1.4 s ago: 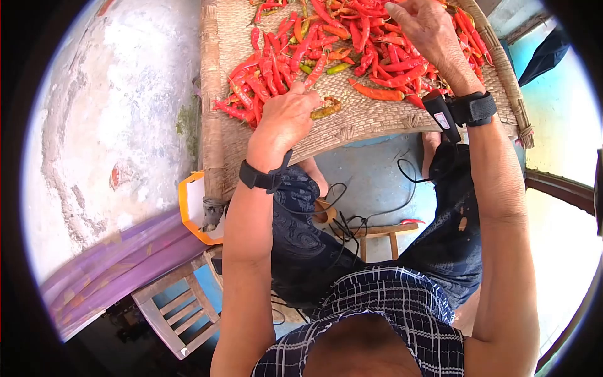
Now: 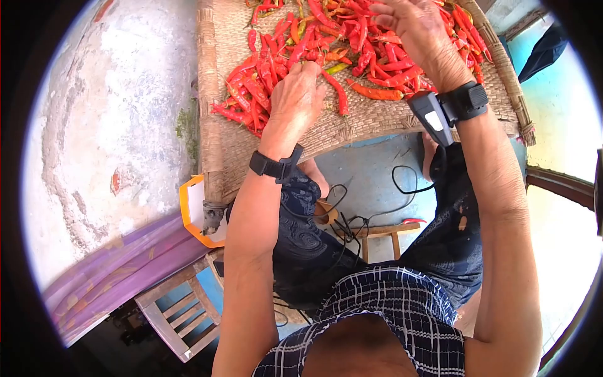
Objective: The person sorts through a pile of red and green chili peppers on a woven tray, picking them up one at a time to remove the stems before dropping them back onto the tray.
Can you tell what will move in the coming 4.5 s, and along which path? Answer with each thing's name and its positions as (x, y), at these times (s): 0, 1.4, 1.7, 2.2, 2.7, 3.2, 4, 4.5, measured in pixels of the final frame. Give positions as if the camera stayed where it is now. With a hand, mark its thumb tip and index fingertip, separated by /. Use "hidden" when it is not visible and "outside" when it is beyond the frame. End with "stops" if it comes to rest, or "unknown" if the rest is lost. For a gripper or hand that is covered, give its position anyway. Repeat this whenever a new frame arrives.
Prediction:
red chili pepper: (338, 92) (297, 102) hidden hidden hidden hidden hidden hidden
orange-red chili: hidden hidden hidden (289, 87) (310, 93) (294, 92) hidden hidden
red chili pepper: hidden hidden hidden hidden hidden hidden (326, 49) (339, 59)
left hand: (322, 88)/(315, 71) (293, 87)/(289, 73) (297, 106)/(299, 93) (296, 92)/(293, 84) (305, 63)/(302, 56) (287, 64)/(286, 57) (319, 60)/(315, 53) (340, 79)/(319, 57)
right hand: outside (343, 43)/(348, 46) outside (345, 60)/(342, 54) (319, 101)/(321, 95) (346, 44)/(356, 56) (334, 76)/(347, 78) (359, 15)/(355, 10)

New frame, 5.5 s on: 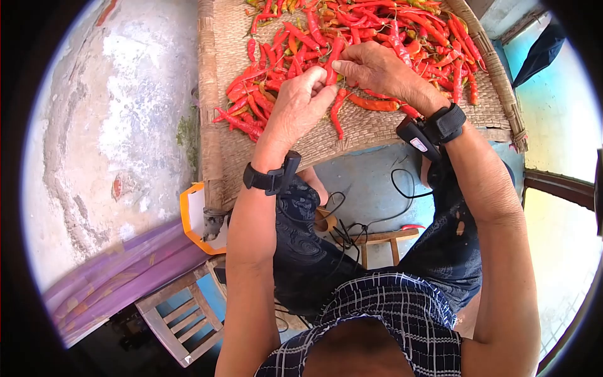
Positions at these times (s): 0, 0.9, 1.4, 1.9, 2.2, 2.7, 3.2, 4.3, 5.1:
curved red chili: (335, 114) (330, 102) hidden hidden hidden hidden hidden hidden hidden
plump red chili: hidden hidden hidden hidden hidden (324, 86) (326, 78) (303, 69) hidden
left hand: (332, 87)/(325, 87) (331, 99)/(324, 86) (321, 73)/(322, 69) (316, 83)/(290, 53) (310, 89)/(301, 76) (321, 102)/(314, 93) (314, 96)/(309, 82) (299, 77)/(302, 57) (330, 81)/(327, 70)
right hand: (336, 71)/(342, 67) (350, 34)/(352, 41) (326, 84)/(332, 87) (374, 12)/(366, 19) (348, 32)/(345, 39) (346, 74)/(337, 66) (343, 77)/(341, 65) (340, 62)/(342, 56) (332, 67)/(334, 68)

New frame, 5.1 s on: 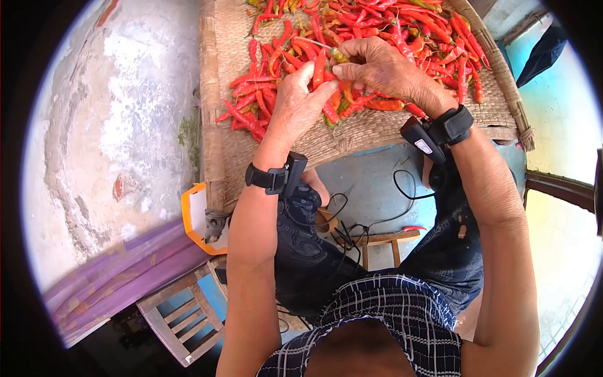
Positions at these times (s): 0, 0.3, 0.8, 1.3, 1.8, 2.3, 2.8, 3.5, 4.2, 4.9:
yellowish-green chili: (339, 58) (365, 9) hidden hidden hidden hidden hidden hidden hidden hidden
tapered orange-red chili: (319, 69) (304, 64) (308, 65) (302, 64) (308, 66) (294, 65) (302, 64) (303, 59) hidden hidden
left hand: (332, 83)/(329, 72) (325, 77)/(324, 69) (329, 72)/(328, 70) (325, 72)/(321, 62) (330, 79)/(326, 57) (320, 70)/(322, 61) (327, 71)/(328, 63) (324, 68)/(327, 66) (358, 104)/(349, 82) (303, 97)/(301, 95)
right hand: (334, 69)/(336, 70) outside (332, 89)/(332, 80) (342, 71)/(346, 68) (327, 72)/(339, 82) (346, 42)/(354, 51) (332, 72)/(340, 70) (344, 68)/(349, 62) (348, 71)/(357, 68) (360, 9)/(354, 16)

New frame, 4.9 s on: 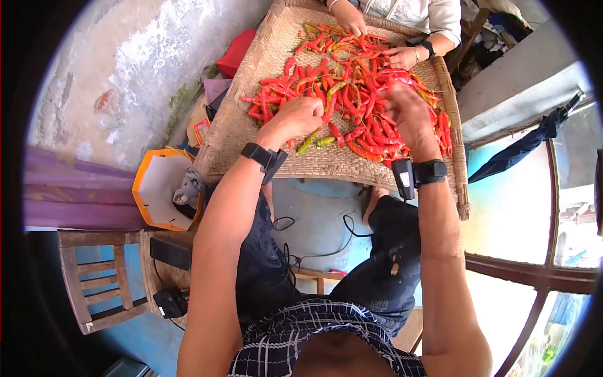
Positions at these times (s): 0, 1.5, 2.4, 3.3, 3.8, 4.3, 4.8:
small green chili: hidden hidden hidden hidden hidden (419, 87) (437, 88)
left hand: (317, 121)/(315, 119) (323, 135)/(327, 124) (332, 97)/(329, 91) (314, 134)/(317, 132) (321, 134)/(324, 125) (341, 91)/(331, 77) (352, 101)/(341, 80)
right hand: (396, 85)/(388, 87) (369, 109)/(371, 105) (406, 90)/(413, 87) (370, 115)/(375, 114) (359, 136)/(365, 131) (413, 99)/(427, 80) (411, 104)/(418, 92)

